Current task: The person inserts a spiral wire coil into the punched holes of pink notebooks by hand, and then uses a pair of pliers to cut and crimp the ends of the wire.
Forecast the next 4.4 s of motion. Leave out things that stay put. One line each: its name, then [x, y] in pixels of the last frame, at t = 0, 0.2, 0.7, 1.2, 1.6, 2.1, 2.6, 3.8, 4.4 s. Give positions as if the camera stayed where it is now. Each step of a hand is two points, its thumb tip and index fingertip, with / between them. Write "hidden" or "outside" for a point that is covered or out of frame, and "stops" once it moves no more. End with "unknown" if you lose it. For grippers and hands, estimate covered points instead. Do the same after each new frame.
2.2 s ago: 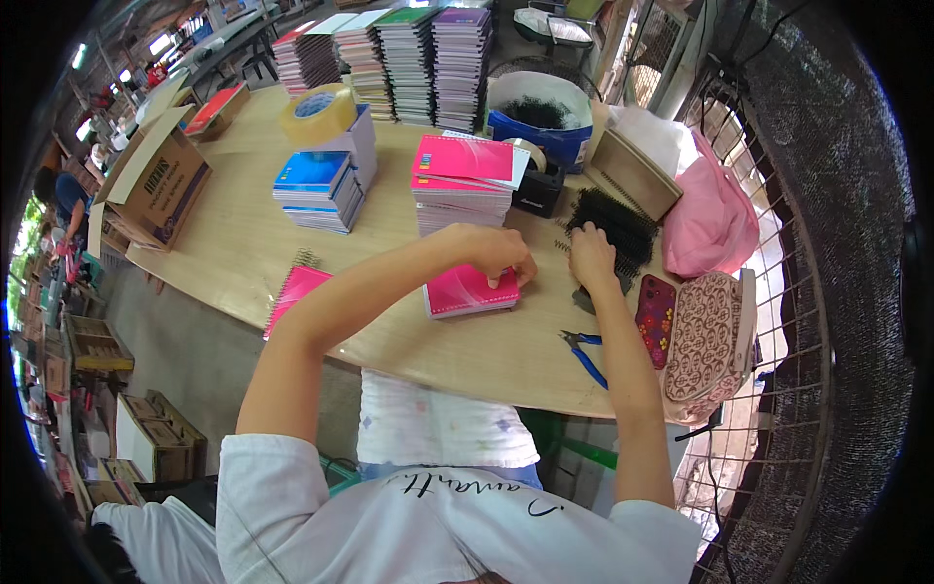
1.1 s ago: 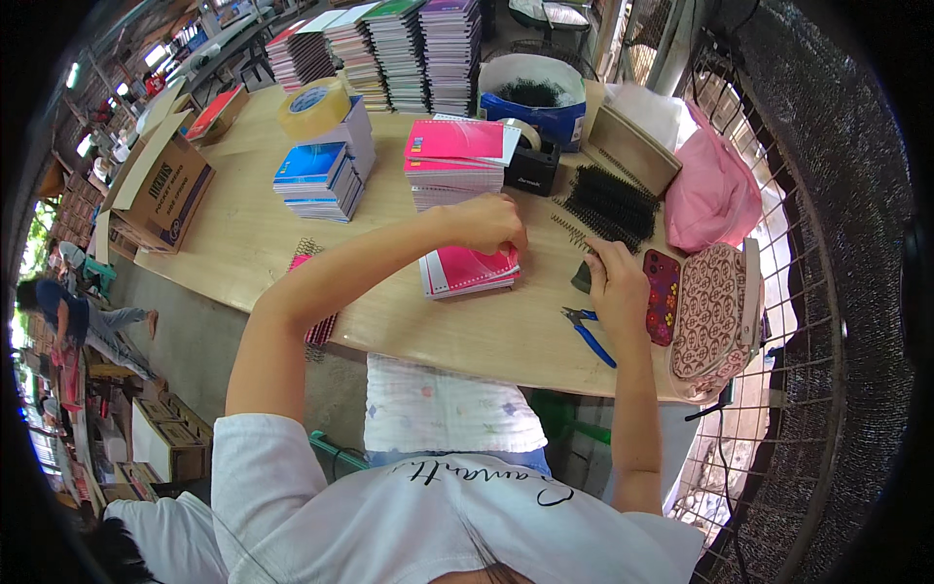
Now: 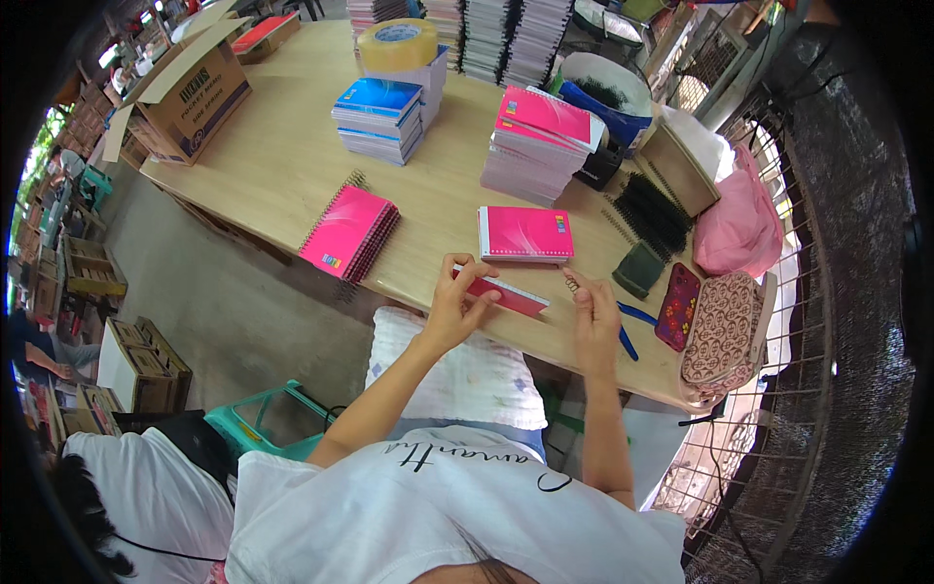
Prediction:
blue-handled pliers: [629, 324] [629, 324] [629, 324] [629, 324] [629, 324] [629, 324] [629, 324] [629, 324] [654, 315]
dark green rubber pad: [638, 270] [638, 270] [638, 270] [638, 270] [629, 267] [559, 317] [576, 316] [601, 259] [614, 269]
pink notebook: [502, 293] [504, 297] [502, 293] [503, 294] [499, 297] [519, 312] [537, 321] [540, 324] [521, 318]
black spiral wire coil: [575, 288] [569, 301] [565, 313] [561, 307] [573, 319] [581, 351] [574, 344] [558, 322] [542, 310]
left hand: [497, 295]/[494, 273] [496, 292]/[488, 277] [497, 291]/[486, 275] [497, 289]/[487, 275] [500, 300]/[482, 282] [523, 319]/[501, 285] [539, 327]/[521, 293] [522, 300]/[515, 259] [509, 295]/[490, 228]
right hand: [569, 292]/[573, 268] [568, 301]/[562, 287] [553, 313]/[552, 303] [541, 311]/[547, 295] [619, 281]/[632, 241] [575, 317]/[563, 312] [583, 307]/[566, 309] [592, 269]/[600, 255] [653, 324]/[672, 301]

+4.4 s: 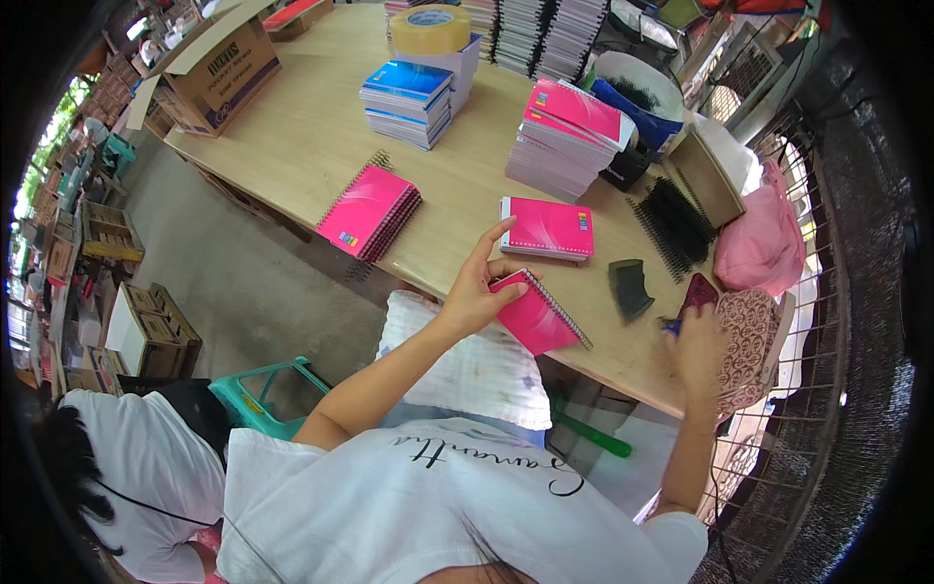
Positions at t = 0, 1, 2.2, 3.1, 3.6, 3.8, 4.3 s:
blue-handled pliers: [670, 324] [600, 298] [647, 315] stops
pink notebook: [536, 314] [446, 291] [371, 202] stops
pink notebook: [547, 228] [547, 228] [540, 241] [578, 239] [523, 282] [528, 282] [520, 283]
black spiral wire coil: [558, 308] [463, 283] [346, 190] stops
black spiral wire coil: hidden hidden [639, 222] [685, 251] [575, 285] [607, 287] [586, 294]
left hand: [526, 290]/[512, 220] [452, 239]/[460, 231] [572, 250]/[595, 255] [594, 216]/[620, 223] [502, 275]/[511, 251] [512, 277]/[513, 258] [505, 273]/[503, 261]
right hand: [668, 333]/[688, 312] [599, 316]/[607, 286] [645, 218]/[652, 216] [686, 237]/[689, 230] [553, 289]/[565, 269] [595, 287]/[596, 268] [580, 292]/[573, 278]

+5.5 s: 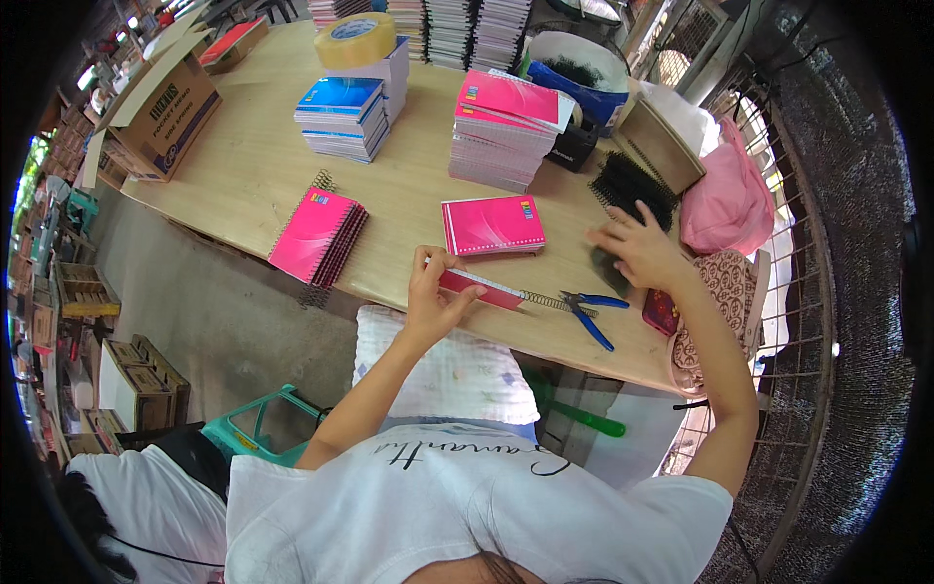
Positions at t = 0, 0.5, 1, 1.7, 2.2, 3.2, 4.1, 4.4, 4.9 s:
blue-handled pliers: [585, 310] [585, 310] [585, 310] [585, 310] [585, 310] [606, 306] [542, 283] [568, 307] [590, 305]
dark green rubber pad: [609, 267] [626, 269] [608, 255] [552, 296] [522, 289] [597, 251] stops
pink notebook: [483, 289] [481, 291] [484, 293] [505, 304] [506, 310] [502, 314] [419, 255] [307, 228] [309, 229]
black spiral wire coil: [552, 302] [558, 308] [563, 313] [550, 322] [513, 312] [525, 308] [407, 221] [286, 207] [288, 216]
left hand: [481, 290]/[460, 270] [481, 292]/[461, 270] [486, 298]/[464, 273] [506, 309]/[482, 283] [474, 285]/[469, 272] [487, 284]/[464, 222] [370, 254]/[365, 222] [265, 245]/[258, 228] [325, 236]/[314, 205]
right hand: [624, 271]/[583, 248] [655, 284]/[611, 248] [613, 275]/[600, 249] [561, 302]/[538, 293] [534, 303]/[521, 290] [592, 318]/[609, 292] [567, 293]/[574, 263] [582, 311]/[594, 290] [605, 288]/[614, 265]

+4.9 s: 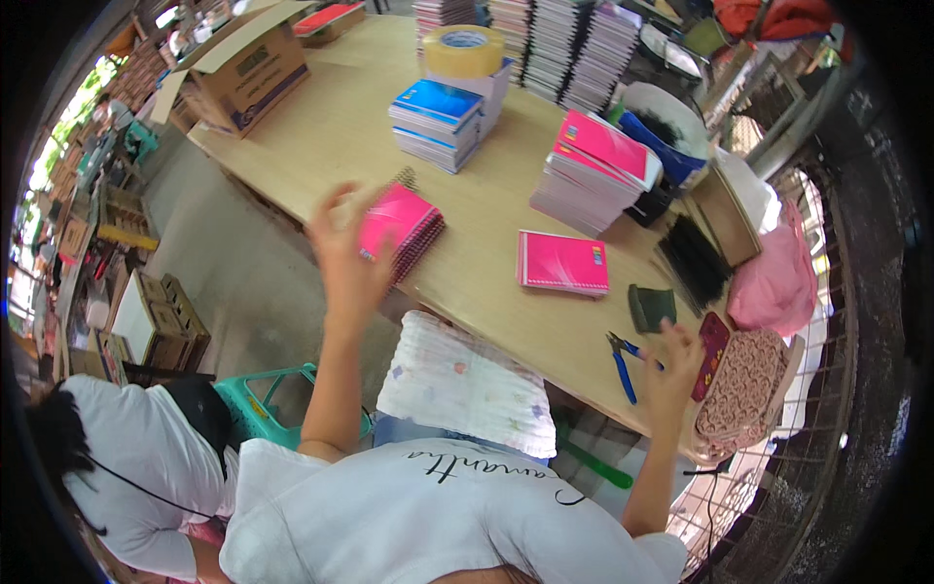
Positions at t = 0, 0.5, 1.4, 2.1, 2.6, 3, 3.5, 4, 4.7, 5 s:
dark green rubber pad: [651, 307] [651, 307] [651, 307] [651, 307] [651, 307] [651, 307] [651, 307] [647, 301] [593, 330] [586, 345]
pink notebook: [563, 261] [562, 270] [526, 309] [525, 307] [525, 308] [525, 312] [527, 313] [534, 321] [549, 331] [549, 336]
black spiral wire coil: hidden [666, 259] [593, 318] [588, 324] [584, 324] [586, 328] [584, 326] [597, 348] [601, 376] [583, 368]
left hand: [404, 236]/[402, 203] [586, 278]/[607, 280] [512, 305]/[510, 290] [512, 299]/[507, 288] [518, 304]/[507, 291] [526, 307]/[504, 289] [527, 310]/[504, 292] [538, 328]/[516, 300] [553, 339]/[534, 305] [554, 344]/[539, 303]
right hand: [651, 344]/[664, 324] [664, 263]/[671, 256] [588, 319]/[587, 304] [580, 326]/[577, 318] [572, 325]/[574, 311] [580, 329]/[579, 320] [570, 332]/[576, 322] [631, 312]/[651, 293] [606, 352]/[588, 329] [611, 338]/[592, 327]

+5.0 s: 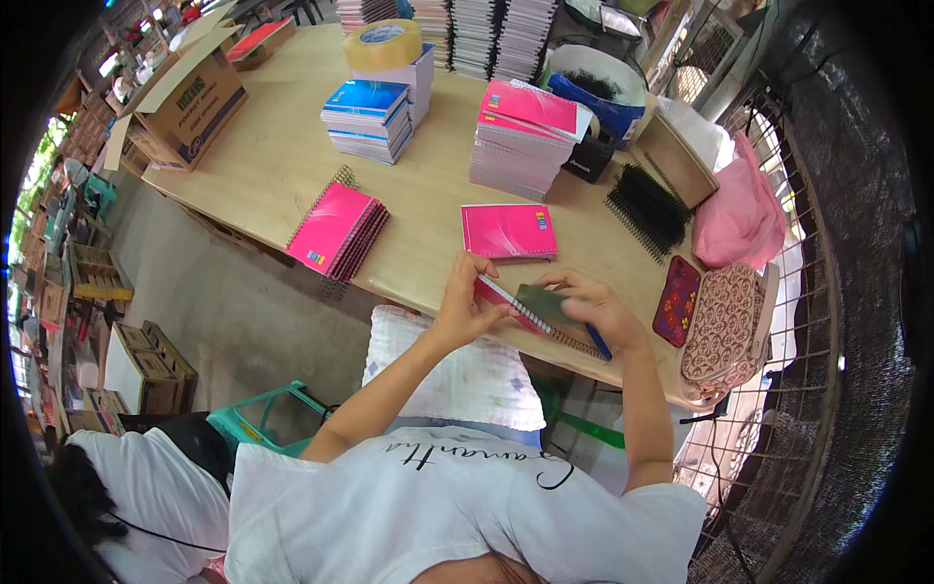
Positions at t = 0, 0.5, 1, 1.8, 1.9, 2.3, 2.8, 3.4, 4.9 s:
blue-handled pliers: [598, 340] [598, 340] [598, 340] [596, 301] [560, 292] [524, 270] [587, 306] [580, 310] [607, 301]
dark green rubber pad: [544, 304] [539, 279] [525, 285] [601, 254] stops
pink notebook: [509, 304] [519, 308] [520, 315] [502, 307] [504, 310] [494, 315] [310, 252] [334, 227] [329, 226]
pink notebook: [508, 231] [508, 231] [508, 231] [508, 231] [508, 231] [508, 231] [508, 231] [508, 231] [475, 284]
black spiral wire coil: [549, 328] [536, 313] [533, 315] [525, 299] [527, 301] [521, 306] [327, 234] [317, 197] [308, 211]
left hand: [516, 310]/[492, 272] [490, 288]/[485, 270] [495, 294]/[487, 265] [492, 284]/[466, 214] [493, 287]/[469, 213] [489, 287]/[462, 213] [304, 187]/[318, 179] [376, 197]/[385, 193] [464, 278]/[456, 266]
right hand: [570, 293]/[549, 285] [545, 290]/[536, 284] [545, 281]/[531, 271] [592, 314]/[606, 281] [569, 302]/[576, 263] [539, 288]/[528, 258] [587, 317]/[595, 292] [582, 322]/[593, 293] [542, 278]/[538, 266]

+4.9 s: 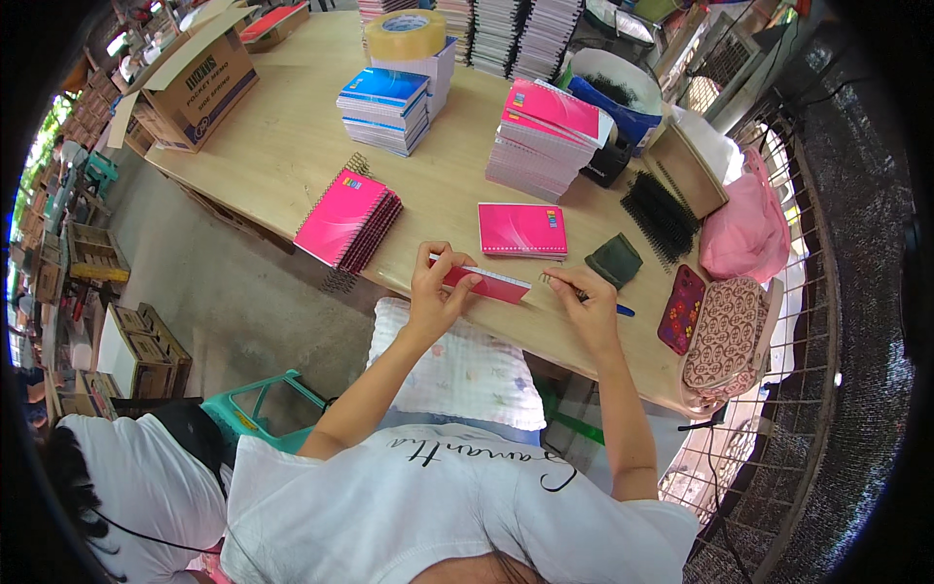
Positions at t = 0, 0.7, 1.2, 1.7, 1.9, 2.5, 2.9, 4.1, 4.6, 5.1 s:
blue-handled pliers: [625, 310] [625, 310] [625, 310] [625, 310] [625, 310] [625, 310] [625, 310] [625, 310] [625, 310] [566, 287]
dark green rubber pad: [613, 260] [613, 260] [613, 260] [613, 260] [613, 260] [613, 260] [597, 285] [532, 290] [613, 256] [621, 249]
pink notebook: [486, 283] [487, 285] [487, 287] [489, 288] [489, 286] [491, 292] [508, 298] [523, 310] [518, 305] [513, 314]
black spiral wire coil: [565, 286] [555, 294] [550, 295] [552, 303] [555, 298] [547, 299] [576, 321] [545, 316] [539, 300] [538, 307]
left hand: [475, 277]/[468, 264] [477, 279]/[471, 266] [478, 284]/[470, 271] [498, 289]/[473, 270] [497, 287]/[472, 269] [498, 294]/[476, 277] [516, 303]/[493, 272] [501, 288]/[495, 264] [502, 282]/[490, 230] [503, 288]/[489, 228]
right hand: [554, 282]/[551, 270] [541, 298]/[539, 287] [536, 295]/[538, 289] [546, 303]/[545, 295] [548, 307]/[546, 300] [526, 306]/[534, 290] [591, 288]/[576, 274] [539, 281]/[533, 278] [598, 287]/[614, 261] [568, 299]/[575, 265]

